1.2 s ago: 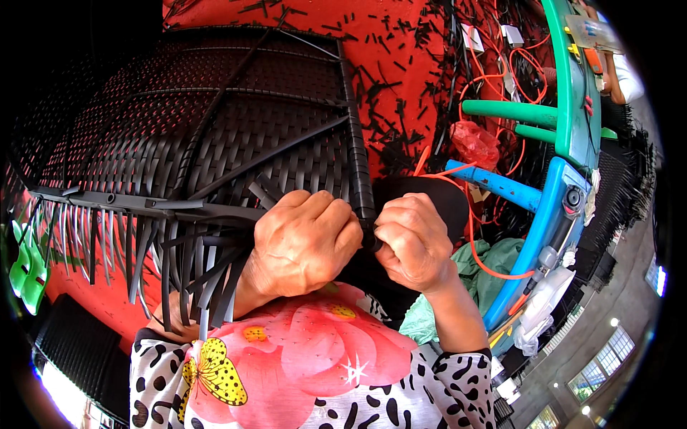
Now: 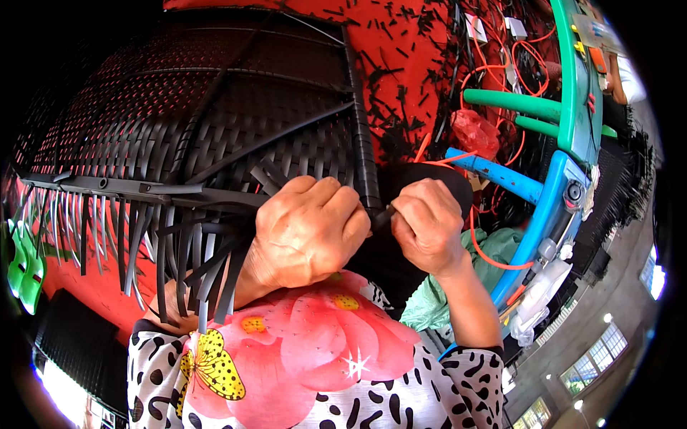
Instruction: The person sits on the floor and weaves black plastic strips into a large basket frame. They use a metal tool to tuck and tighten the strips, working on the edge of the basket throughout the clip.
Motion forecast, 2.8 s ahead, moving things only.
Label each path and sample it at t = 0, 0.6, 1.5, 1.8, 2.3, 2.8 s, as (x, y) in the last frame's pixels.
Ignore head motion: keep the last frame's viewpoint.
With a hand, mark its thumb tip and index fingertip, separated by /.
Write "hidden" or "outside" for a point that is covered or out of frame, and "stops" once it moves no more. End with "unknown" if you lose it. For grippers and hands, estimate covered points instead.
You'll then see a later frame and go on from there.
black woven basket frame: (220, 118) (283, 108) (250, 117) (202, 110) (181, 104) (175, 106)
yellow-handled cutting pliers: (508, 316) (508, 316) (508, 316) (491, 343) (466, 337) (399, 217)
left hand: (353, 234)/(347, 217) (343, 180)/(328, 175) (332, 185)/(312, 169) (342, 187)/(324, 167) (352, 191)/(336, 170) (356, 199)/(338, 181)
right hand: (395, 213)/(399, 208) (445, 228)/(470, 224) (487, 327)/(504, 318) (488, 328)/(487, 332) (450, 300)/(474, 269) (370, 240)/(404, 201)

